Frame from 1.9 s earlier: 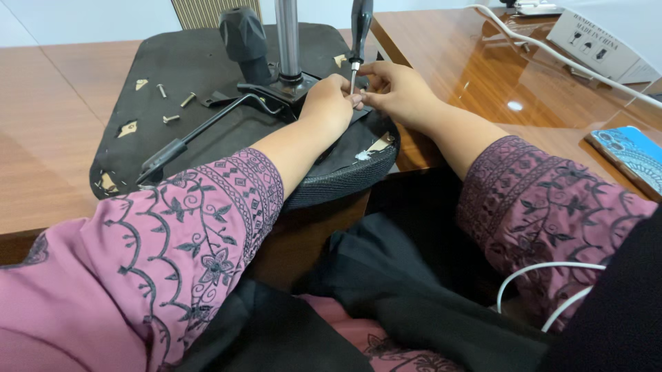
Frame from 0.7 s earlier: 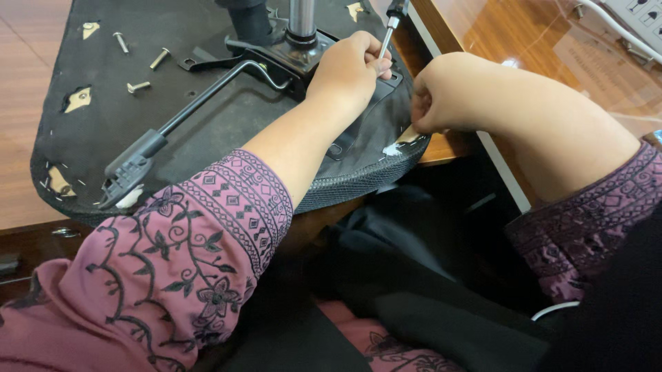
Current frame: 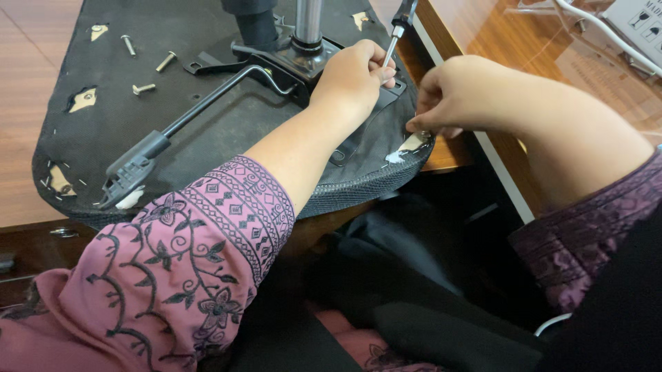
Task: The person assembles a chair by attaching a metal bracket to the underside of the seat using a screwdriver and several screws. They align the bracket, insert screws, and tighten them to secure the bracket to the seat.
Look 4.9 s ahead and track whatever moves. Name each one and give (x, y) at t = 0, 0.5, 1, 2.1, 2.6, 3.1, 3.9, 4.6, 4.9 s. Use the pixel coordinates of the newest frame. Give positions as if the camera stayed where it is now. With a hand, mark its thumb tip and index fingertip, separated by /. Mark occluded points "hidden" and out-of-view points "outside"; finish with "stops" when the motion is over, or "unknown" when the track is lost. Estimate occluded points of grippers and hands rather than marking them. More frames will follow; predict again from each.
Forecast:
right hand: (414, 129)/(430, 124) (420, 136)/(446, 139) (424, 135)/(449, 131) (429, 140)/(431, 132) (425, 139)/(437, 136) (420, 136)/(434, 128) (412, 144)/(425, 131) (430, 140)/(427, 136) (415, 142)/(439, 136)

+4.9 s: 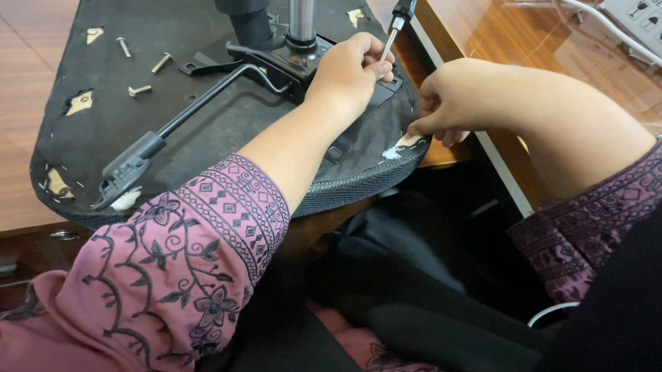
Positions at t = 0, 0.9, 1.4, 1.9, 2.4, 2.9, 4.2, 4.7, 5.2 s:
right hand: (413, 137)/(436, 131) (418, 126)/(442, 122) (420, 135)/(432, 127) (423, 136)/(415, 131) (421, 143)/(426, 130) (422, 142)/(428, 121) (430, 132)/(429, 128) (429, 131)/(422, 129) (432, 132)/(427, 125)

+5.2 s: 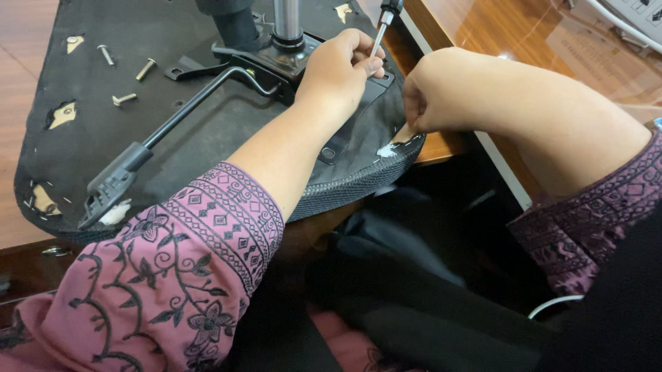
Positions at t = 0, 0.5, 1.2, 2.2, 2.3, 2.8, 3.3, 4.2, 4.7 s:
right hand: (422, 126)/(417, 120) (413, 124)/(424, 126) (418, 124)/(420, 118) (424, 123)/(407, 127) (424, 121)/(406, 129) (415, 124)/(424, 118) (411, 121)/(410, 106) (420, 129)/(410, 124) (416, 125)/(411, 112)

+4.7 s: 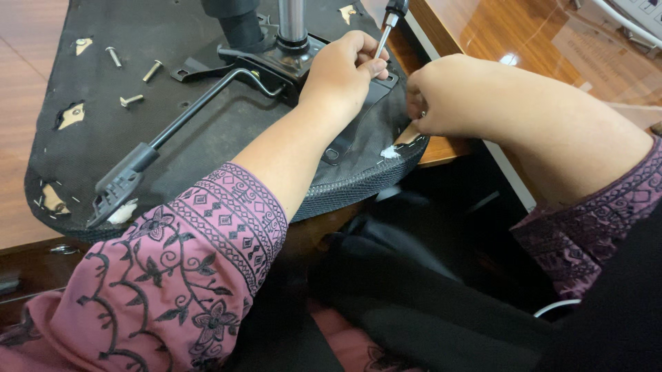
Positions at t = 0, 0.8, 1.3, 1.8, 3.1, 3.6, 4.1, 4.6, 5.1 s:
black-handled screwdriver: (394, 11) (392, 14) (392, 17) (392, 20) (394, 16) (393, 18) (370, 29) (326, 59) (272, 51)
silver screw: hidden hidden hidden hidden (420, 123) (417, 119) (360, 62) (358, 73) (297, 89)
left hand: (381, 60)/(381, 57) (380, 60)/(380, 57) (380, 60)/(380, 57) (380, 62)/(379, 59) (380, 63)/(379, 60) (379, 61)/(378, 59) (363, 60)/(363, 47) (292, 123)/(296, 117) (278, 132)/(279, 124)
right hand: (421, 126)/(416, 114) (422, 130)/(425, 115) (427, 124)/(427, 120) (435, 119)/(421, 124) (424, 137)/(413, 126) (435, 113)/(425, 110) (372, 59)/(377, 50) (332, 79)/(338, 74) (265, 53)/(259, 43)

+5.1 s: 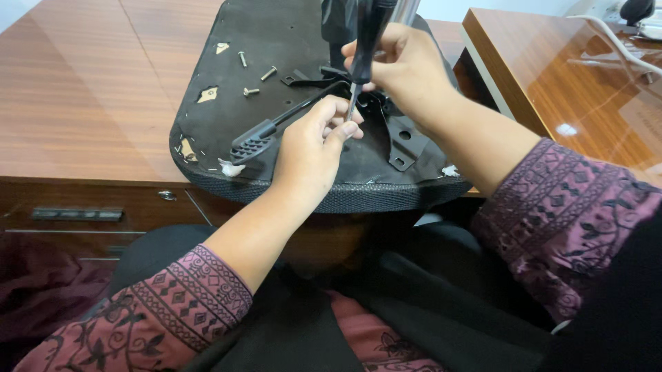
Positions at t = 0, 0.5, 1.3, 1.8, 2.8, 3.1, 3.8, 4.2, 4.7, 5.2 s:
black-handled screwdriver: (363, 60) (383, 74) (506, 31) (491, 35) (405, 85) (408, 82) (422, 72) (415, 76) (402, 89) (398, 97)
black metal chair bracket with lever and cylinder: (374, 98) (374, 98) (374, 98) (374, 98) (373, 82) (378, 81) (378, 84) (365, 79) (350, 71) (350, 60)
silver screw: (380, 86) (313, 87) stops
left hand: (353, 126)/(355, 120) (346, 134)/(355, 123) (354, 132)/(339, 81) (363, 140)/(347, 97) (386, 169)/(373, 119) (387, 175)/(376, 137) (384, 174)/(371, 146) (346, 158)/(341, 138) (308, 139)/(320, 115) (299, 117)/(305, 97)
right hand: (356, 61)/(352, 53) (368, 71)/(357, 89) (515, 12)/(492, 27) (467, 28)/(468, 22) (381, 108)/(393, 71) (382, 104)/(394, 69) (391, 99)/(407, 63) (390, 99)/(399, 74) (380, 108)/(390, 81) (382, 101)/(388, 91)

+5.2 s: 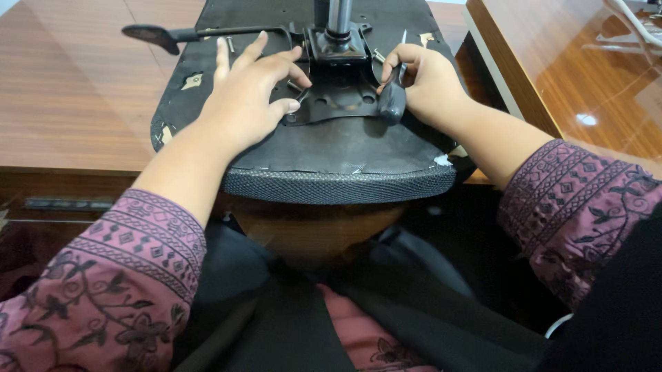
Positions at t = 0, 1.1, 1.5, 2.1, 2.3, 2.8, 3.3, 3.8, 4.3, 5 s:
black-handled screwdriver: (395, 88) (382, 91) (381, 90) (384, 90) (384, 89) (382, 87) (386, 86) (390, 83) (397, 84) (434, 65)
left hand: (295, 111)/(301, 91) (298, 93)/(277, 98) (300, 95)/(279, 98) (301, 94)/(278, 103) (301, 95)/(278, 104) (298, 94)/(276, 100) (296, 94)/(274, 102) (298, 95)/(283, 98) (290, 93)/(284, 96) (281, 82)/(280, 83)
right hand: (380, 93)/(385, 82) (379, 90)/(379, 81) (385, 89)/(380, 77) (388, 90)/(383, 78) (392, 88)/(382, 77) (392, 85)/(383, 74) (388, 85)/(386, 73) (393, 84)/(391, 73) (393, 93)/(396, 78) (402, 69)/(425, 61)

